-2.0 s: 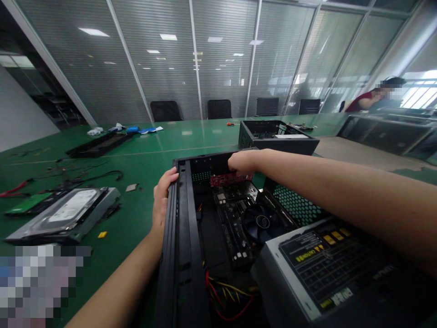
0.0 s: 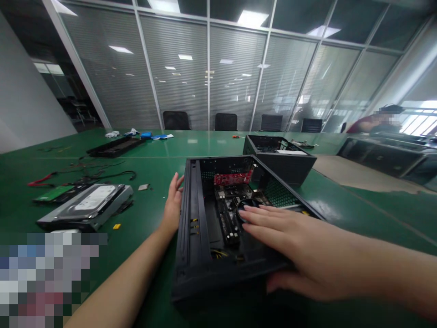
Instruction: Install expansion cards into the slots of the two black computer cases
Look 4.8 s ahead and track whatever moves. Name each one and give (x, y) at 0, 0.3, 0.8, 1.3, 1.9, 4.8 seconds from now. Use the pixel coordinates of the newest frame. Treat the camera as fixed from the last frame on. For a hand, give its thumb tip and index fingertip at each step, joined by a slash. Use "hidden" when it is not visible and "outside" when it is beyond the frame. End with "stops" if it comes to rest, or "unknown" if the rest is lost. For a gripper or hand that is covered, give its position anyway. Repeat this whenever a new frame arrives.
black computer case with dark fan: (242, 228) (223, 186) (206, 158) (207, 153) stops
black computer case with teal fan: (279, 158) (279, 158) (279, 158) (272, 159) (286, 180) (279, 247)
left hand: (177, 190)/(177, 175) (160, 186)/(162, 180) (172, 188)/(175, 181) (179, 189)/(183, 186) (177, 188)/(183, 187) unknown
right hand: (273, 285)/(243, 230) (230, 205)/(219, 182) (208, 162)/(205, 137) (252, 146)/(262, 149) (275, 192)/(281, 186) (244, 183)/(239, 179)

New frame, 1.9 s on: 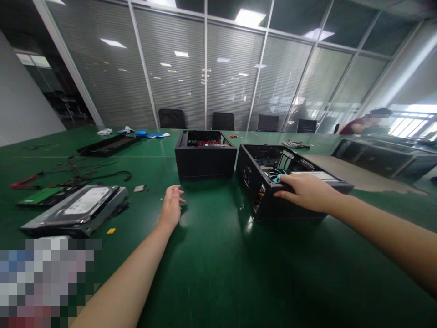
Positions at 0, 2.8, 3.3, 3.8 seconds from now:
black computer case with teal fan: (288, 182) (282, 250) stops
dark blue expansion card: hidden (233, 188) (224, 189) (222, 181)
right hand: (276, 194)/(282, 188) (244, 184)/(239, 181) (238, 184)/(234, 184) (235, 175)/(228, 174)

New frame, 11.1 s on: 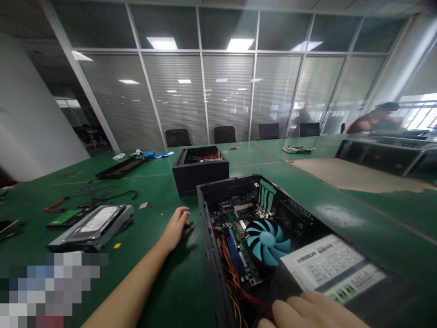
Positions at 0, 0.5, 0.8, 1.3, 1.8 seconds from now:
black computer case with teal fan: hidden (296, 229) (283, 197) (272, 171) (277, 172)
left hand: (186, 212)/(189, 210) (188, 214)/(191, 211) (193, 216)/(194, 212) (198, 221)/(198, 214) (202, 224)/(203, 219)

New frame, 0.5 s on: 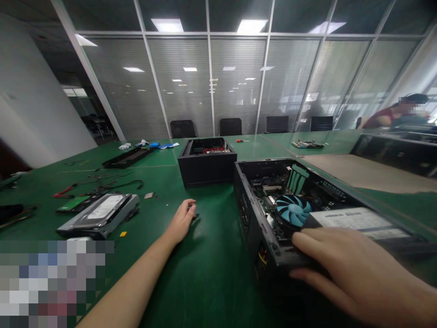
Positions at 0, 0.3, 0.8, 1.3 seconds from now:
black computer case with teal fan: (311, 228) (295, 193) (283, 165) (289, 166)
left hand: (194, 206)/(196, 203) (198, 208)/(199, 204) (203, 214)/(203, 206) (208, 217)/(209, 211)
right hand: (299, 266)/(310, 261) (282, 207)/(285, 198) (269, 168)/(277, 155) (278, 189)/(278, 191)

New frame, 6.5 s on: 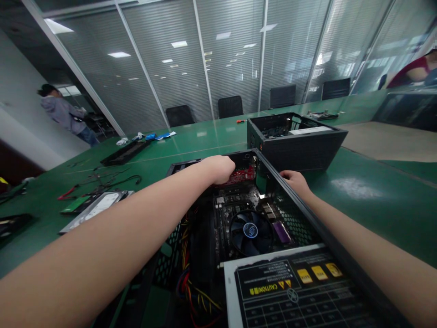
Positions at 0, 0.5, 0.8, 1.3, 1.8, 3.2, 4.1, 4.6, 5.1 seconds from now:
black computer case with dark fan: (242, 246) (242, 246) (242, 246) (242, 246) (242, 246) (233, 230) (195, 150) (190, 147) (190, 147)
red expansion card: (236, 176) (238, 179) (238, 178) (239, 178) (239, 178) (201, 132) stops

